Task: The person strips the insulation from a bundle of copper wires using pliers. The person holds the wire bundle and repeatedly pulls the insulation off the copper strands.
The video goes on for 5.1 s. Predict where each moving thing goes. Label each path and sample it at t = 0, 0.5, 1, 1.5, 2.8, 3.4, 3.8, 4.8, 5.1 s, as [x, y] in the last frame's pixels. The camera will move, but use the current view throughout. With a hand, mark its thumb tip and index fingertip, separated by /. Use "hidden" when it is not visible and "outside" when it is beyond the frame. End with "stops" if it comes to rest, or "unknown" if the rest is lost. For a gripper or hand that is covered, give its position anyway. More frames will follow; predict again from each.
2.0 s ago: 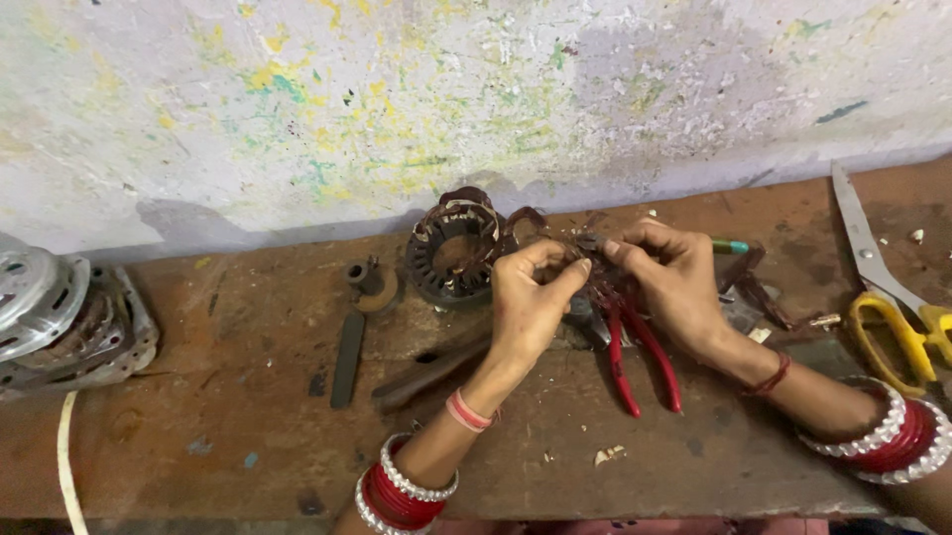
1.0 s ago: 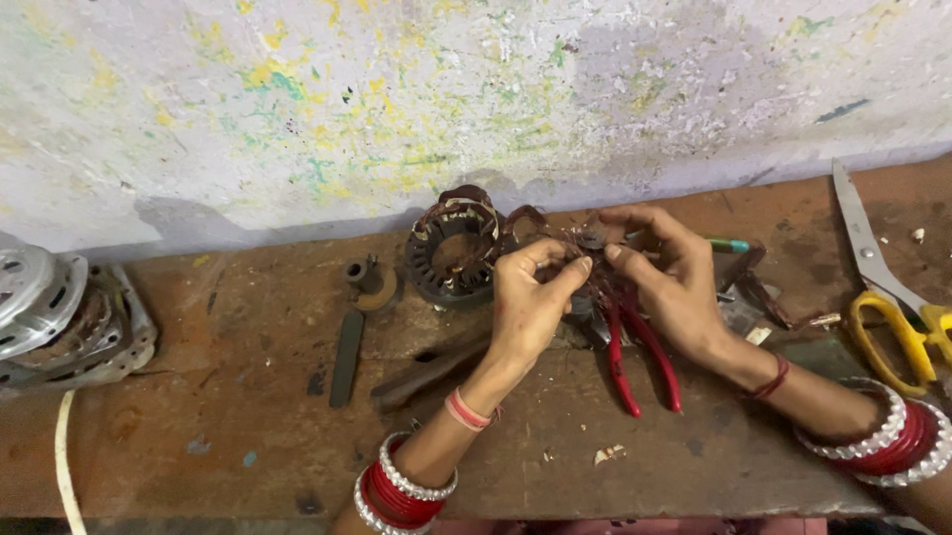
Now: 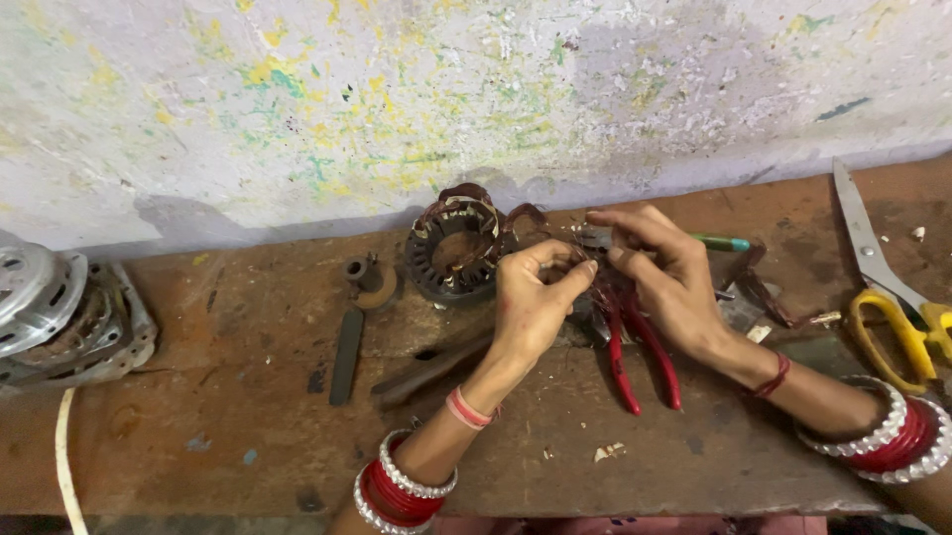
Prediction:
right hand: [621, 256]/[598, 218] [625, 253]/[618, 245] [616, 256]/[604, 225] [621, 254]/[608, 224] [628, 258]/[613, 234] [628, 257]/[611, 222] [620, 253]/[606, 234] [639, 246]/[623, 233] [615, 248]/[604, 241]

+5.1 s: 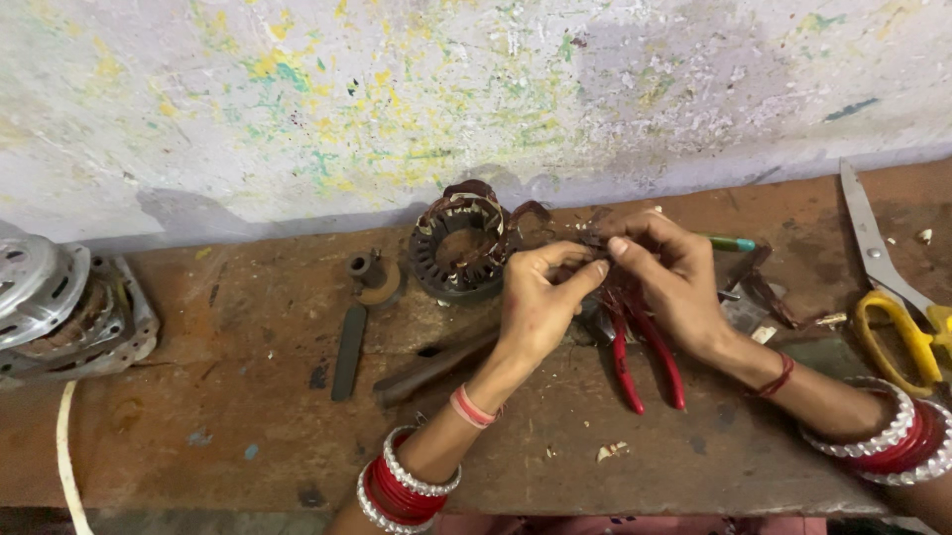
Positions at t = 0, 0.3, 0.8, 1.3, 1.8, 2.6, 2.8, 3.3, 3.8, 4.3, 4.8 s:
left hand: [600, 266]/[604, 264] [598, 259]/[599, 257] [593, 258]/[594, 256] [595, 257]/[591, 251] [607, 280]/[602, 260] [606, 285]/[603, 270] [609, 280]/[605, 265] [610, 278]/[608, 270] [588, 255]/[589, 251] [591, 263]/[589, 263] [591, 262]/[591, 259]
right hand: [619, 244]/[608, 238] [623, 245]/[616, 246] [633, 248]/[616, 235] [634, 253]/[613, 255] [596, 278]/[614, 255] [608, 264]/[604, 254] [616, 254]/[606, 253] [654, 212]/[617, 237] [611, 248]/[607, 247] [610, 258]/[602, 254] [629, 241]/[622, 243]

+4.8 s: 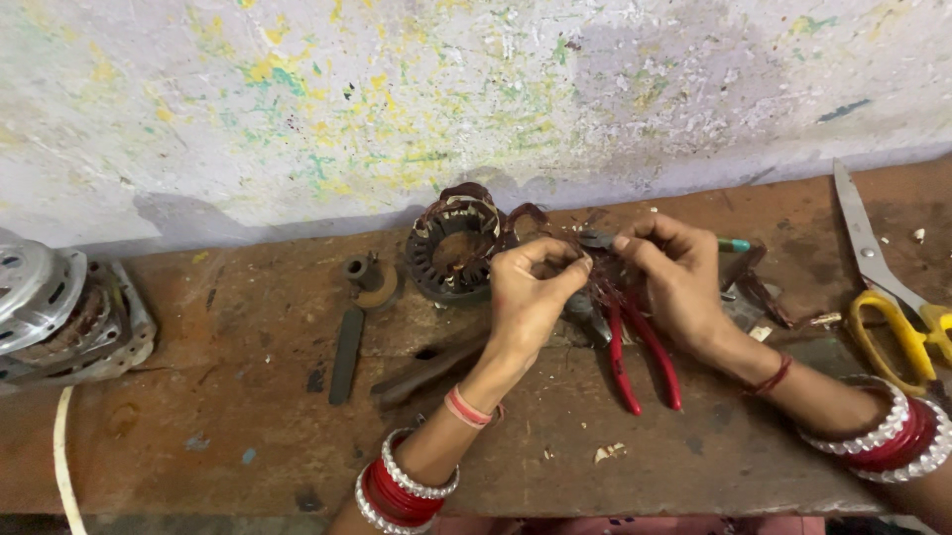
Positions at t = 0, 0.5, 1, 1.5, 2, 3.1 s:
left hand: [588, 264]/[587, 261] [601, 278]/[600, 272] [595, 267]/[598, 263] [599, 274]/[598, 267] [595, 263]/[596, 263] [587, 256]/[590, 257]
right hand: [625, 242]/[618, 245] [610, 253]/[599, 246] [626, 236]/[618, 241] [620, 249]/[606, 252] [612, 248]/[604, 254] [622, 248]/[615, 220]

